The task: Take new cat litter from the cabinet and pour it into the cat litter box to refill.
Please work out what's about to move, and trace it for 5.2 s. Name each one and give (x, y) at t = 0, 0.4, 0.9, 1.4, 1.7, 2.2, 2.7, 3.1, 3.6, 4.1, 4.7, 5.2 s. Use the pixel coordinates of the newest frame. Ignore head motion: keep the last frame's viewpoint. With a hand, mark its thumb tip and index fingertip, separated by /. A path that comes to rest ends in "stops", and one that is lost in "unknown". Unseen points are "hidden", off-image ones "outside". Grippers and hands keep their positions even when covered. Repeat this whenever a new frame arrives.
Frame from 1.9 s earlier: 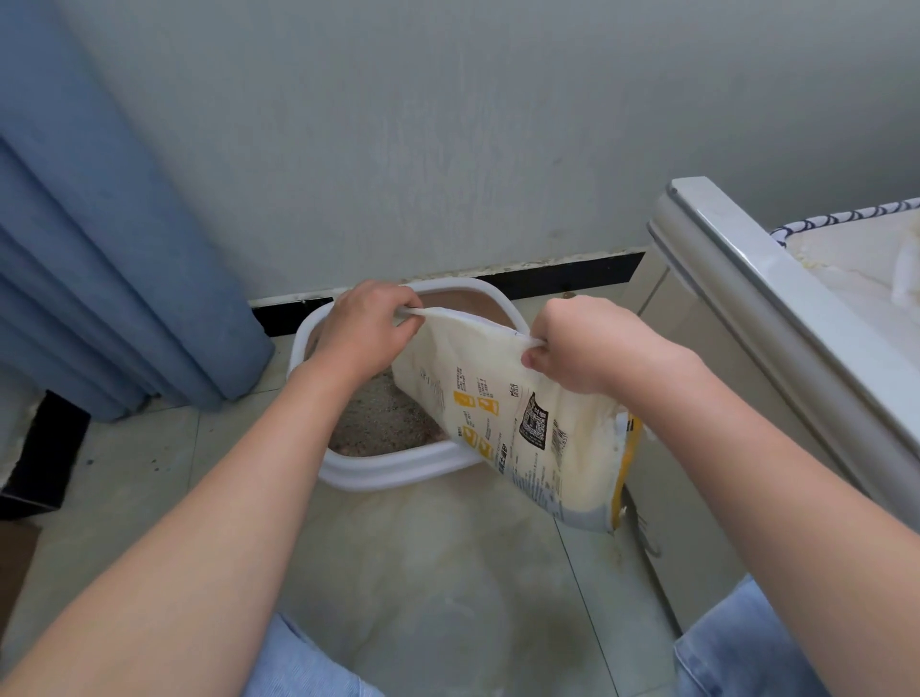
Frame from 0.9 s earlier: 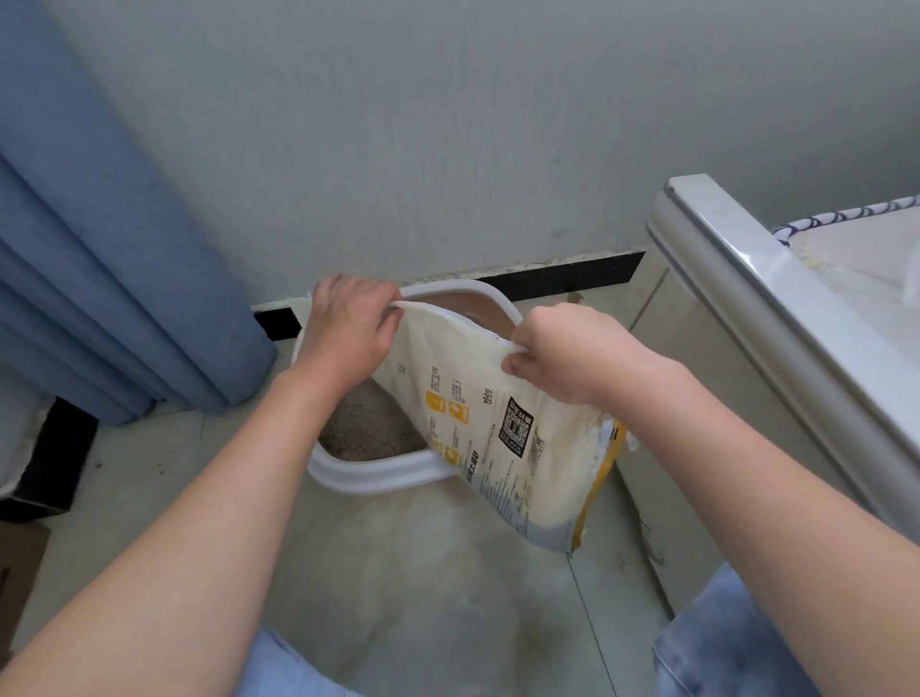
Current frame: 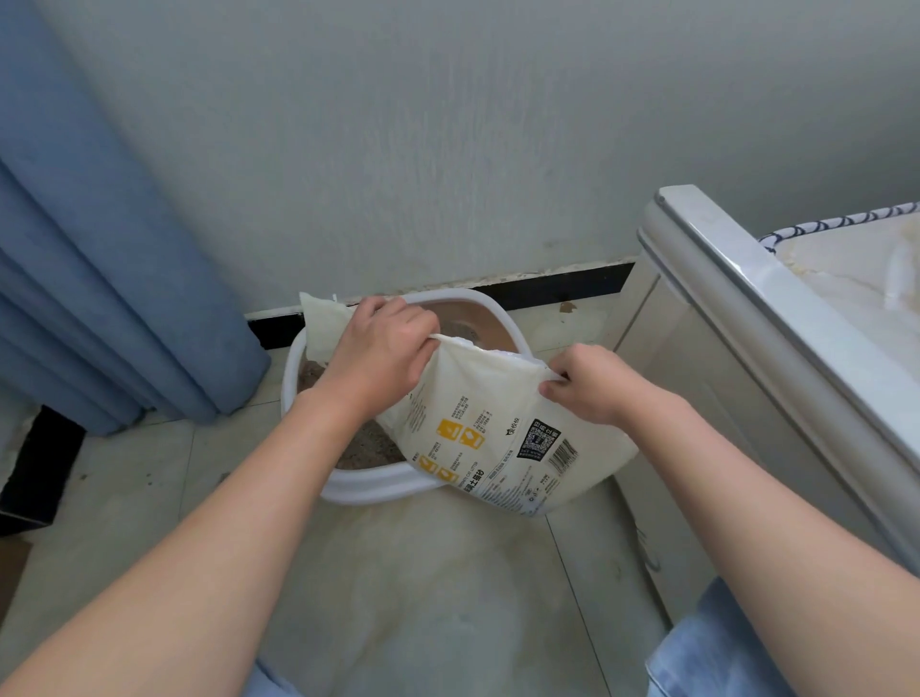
white and yellow cat litter bag: (471, 417) (477, 427) (483, 432) (486, 433) (490, 431) (506, 423) (520, 415) (524, 421) (533, 418) (538, 418) (456, 389) (413, 442)
left hand: (428, 338)/(422, 341) (436, 346)/(432, 351) (451, 358)/(444, 365) (403, 351)/(399, 318) (384, 352)/(350, 285) (401, 332)/(407, 337) (446, 317)/(442, 316) (399, 365)/(356, 318) (400, 369)/(401, 347) (400, 341)/(398, 343) (331, 279)/(332, 295) (321, 414)/(312, 400)
right hand: (546, 385)/(575, 392) (535, 398)/(551, 402) (500, 398)/(517, 400) (509, 377)/(513, 388) (515, 378)/(518, 389) (542, 373)/(546, 386) (532, 353)/(550, 373) (534, 364)/(553, 382) (554, 355)/(556, 370) (558, 351)/(569, 374) (530, 326)/(521, 341) (480, 371)/(483, 378)

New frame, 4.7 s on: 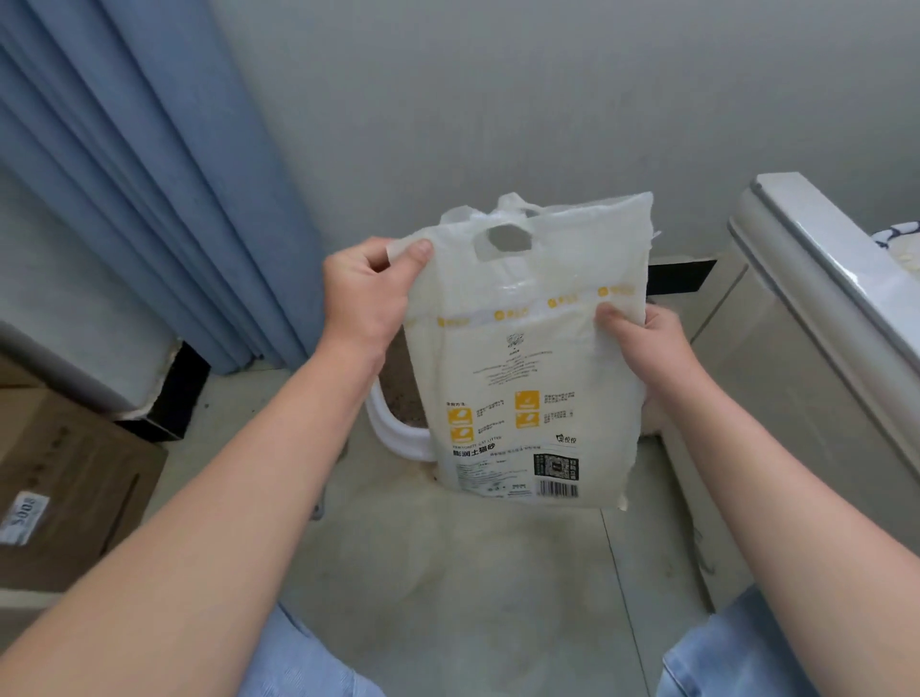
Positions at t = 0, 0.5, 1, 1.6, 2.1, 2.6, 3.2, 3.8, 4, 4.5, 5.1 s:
white and yellow cat litter bag: (525, 356) (478, 404) (483, 408) (406, 412) (191, 479) (155, 638) (179, 595) outside outside outside outside
left hand: (425, 246)/(425, 260) (403, 367)/(395, 356) (420, 403)/(407, 386) (361, 451)/(351, 436) (170, 565)/(146, 551) outside outside outside outside outside outside
right hand: (602, 306)/(592, 319) (548, 347)/(551, 355) (556, 381)/(558, 385) (462, 368)/(469, 388) (298, 404)/(314, 422) (270, 517)/(292, 534) (299, 560)/(317, 555) (31, 622)/(76, 631) (36, 685)/(97, 677) (73, 666)/(114, 666) outside

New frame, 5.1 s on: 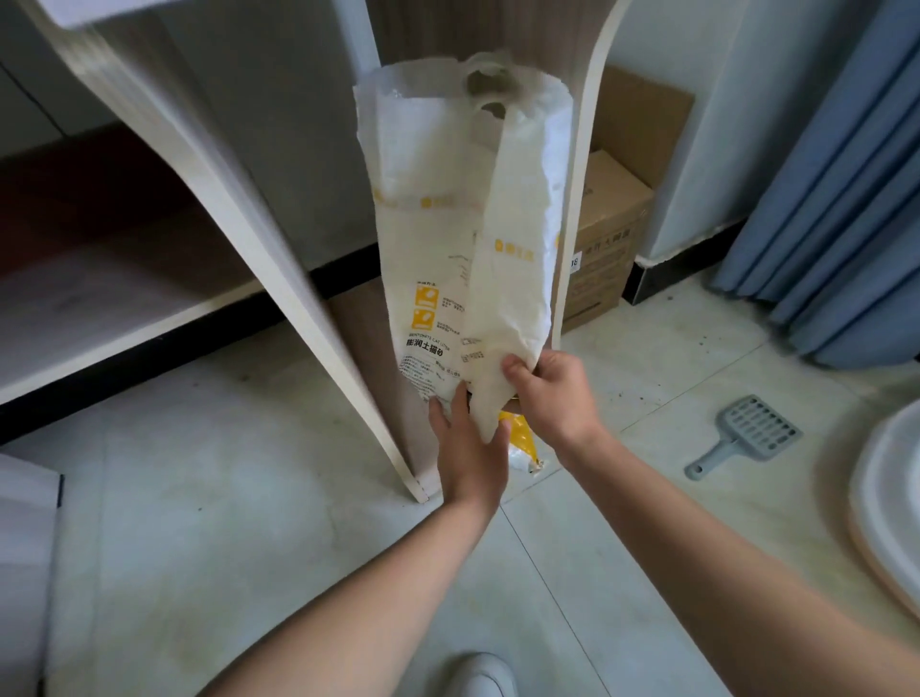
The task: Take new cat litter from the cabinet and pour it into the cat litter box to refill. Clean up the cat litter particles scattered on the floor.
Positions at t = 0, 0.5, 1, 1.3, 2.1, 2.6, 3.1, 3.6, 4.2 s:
white and yellow cat litter bag: (463, 259) (439, 246) (488, 324) stops
left hand: (503, 422)/(464, 383) (469, 422)/(442, 388) (502, 451)/(480, 423) (558, 392)/(544, 385) (875, 485)/(840, 461) outside outside/(873, 501) (709, 436)/(680, 417) (647, 436)/(624, 423)
right hand: (506, 358)/(491, 372) (471, 357)/(459, 347) (511, 387)/(516, 356) (613, 408)/(620, 380) outside outside outside (788, 502)/(797, 483) (728, 472)/(734, 453)

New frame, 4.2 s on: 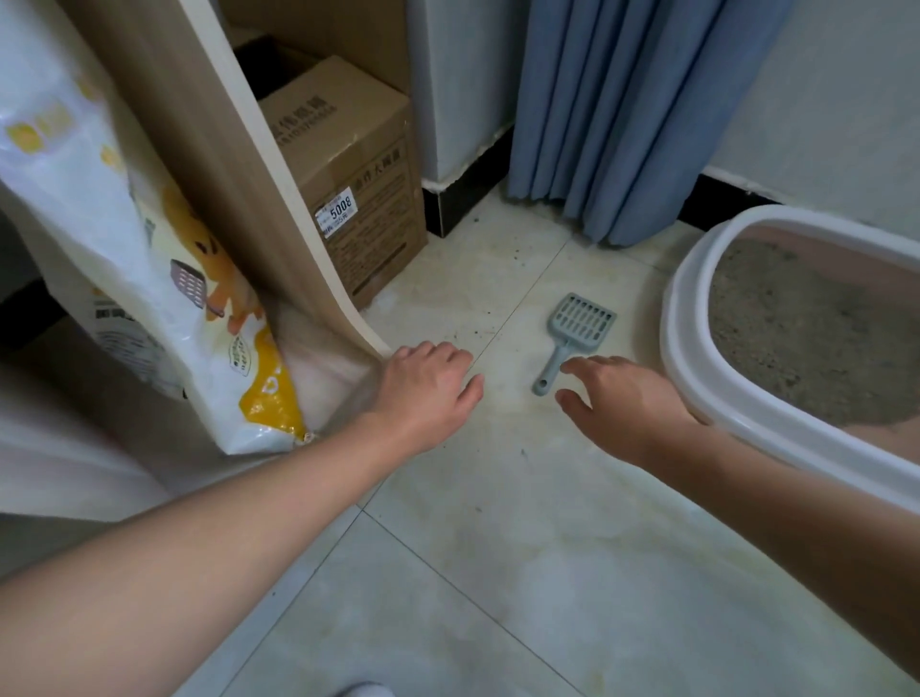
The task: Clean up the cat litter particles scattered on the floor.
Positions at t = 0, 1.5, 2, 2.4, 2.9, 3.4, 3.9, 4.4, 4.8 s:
left hand: (477, 376)/(457, 368) (425, 320)/(460, 331) (433, 343)/(470, 350) (434, 342)/(472, 356) (429, 341)/(472, 355) (431, 346)/(466, 349) (441, 364)/(464, 368) (444, 371)/(472, 370) (422, 410)/(457, 416)
right hand: (560, 382)/(562, 360) (514, 318)/(515, 311) (497, 317)/(496, 311) (490, 305)/(492, 311) (477, 326)/(477, 326) (458, 351)/(461, 354) (449, 377)/(442, 383) (453, 360)/(455, 366) (424, 358)/(421, 355)

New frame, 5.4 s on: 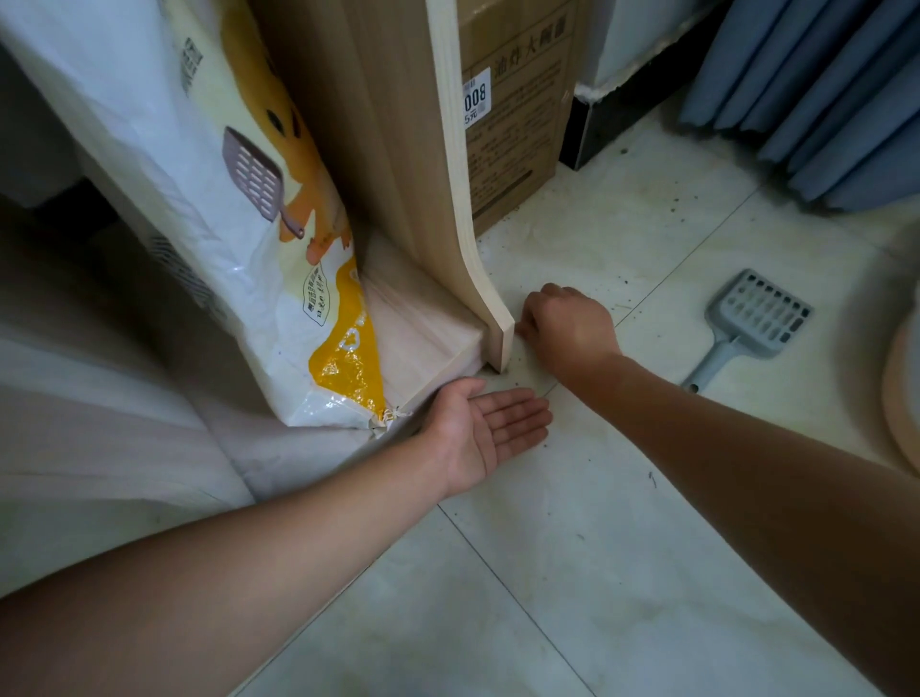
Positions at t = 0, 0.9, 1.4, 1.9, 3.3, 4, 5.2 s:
bunch of small cat litter particles: hidden hidden hidden hidden hidden (482, 432) (507, 438)
left hand: (491, 389)/(536, 404) (529, 396)/(568, 416) (460, 418)/(503, 435) (471, 409)/(515, 427) (510, 399)/(551, 420) (470, 402)/(511, 416) (493, 400)/(538, 420)
right hand: (523, 317)/(538, 318) (535, 393)/(532, 401) (521, 385)/(518, 379) (501, 403)/(506, 405) (533, 410)/(536, 417) (554, 443)/(551, 442) (688, 458)/(685, 464)

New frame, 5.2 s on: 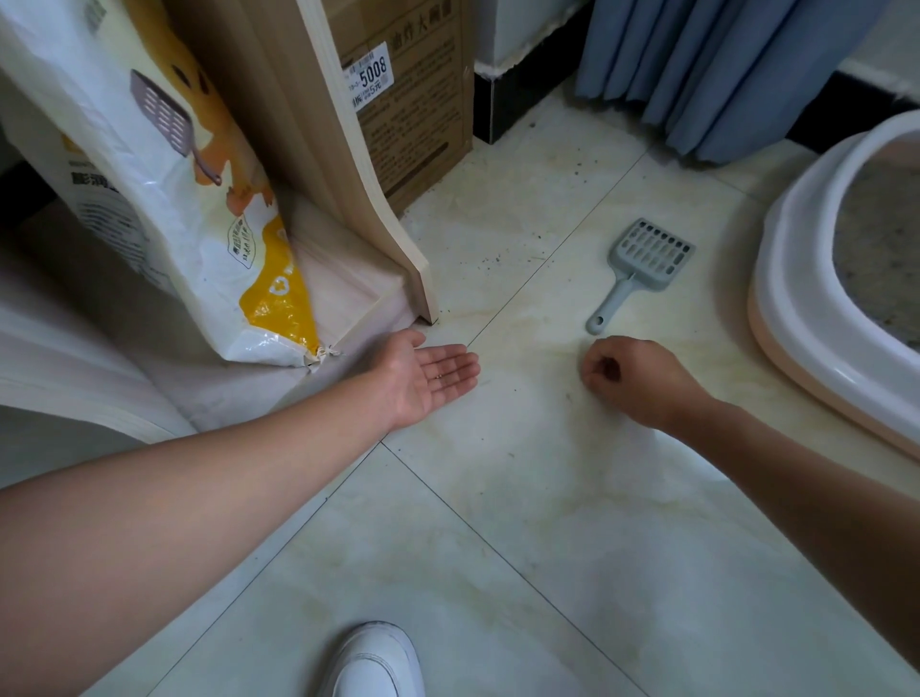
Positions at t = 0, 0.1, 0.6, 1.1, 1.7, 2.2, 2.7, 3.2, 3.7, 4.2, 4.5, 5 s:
bunch of small cat litter particles: (440, 377) (441, 378) (434, 380) (448, 375) (452, 379) (461, 382) (503, 387) (556, 365) (541, 363) (546, 365) (602, 364) (690, 361)
left hand: (425, 344)/(466, 358) (427, 346)/(467, 358) (419, 349)/(459, 362) (432, 343)/(471, 357) (436, 345)/(474, 360) (445, 347)/(483, 364) (491, 345)/(528, 372) (546, 326)/(583, 348) (530, 325)/(564, 346) (546, 328)/(578, 348) (581, 331)/(624, 345) (684, 334)/(725, 345)
right hand: (596, 377)/(593, 381) (582, 374)/(588, 379) (521, 381)/(522, 382) (577, 382)/(583, 377) (573, 374)/(574, 385) (579, 359)/(568, 368) (565, 345)/(561, 347) (703, 334)/(707, 333) (647, 325)/(647, 332) (569, 334)/(568, 342) (606, 346)/(603, 349) (790, 416)/(791, 406)

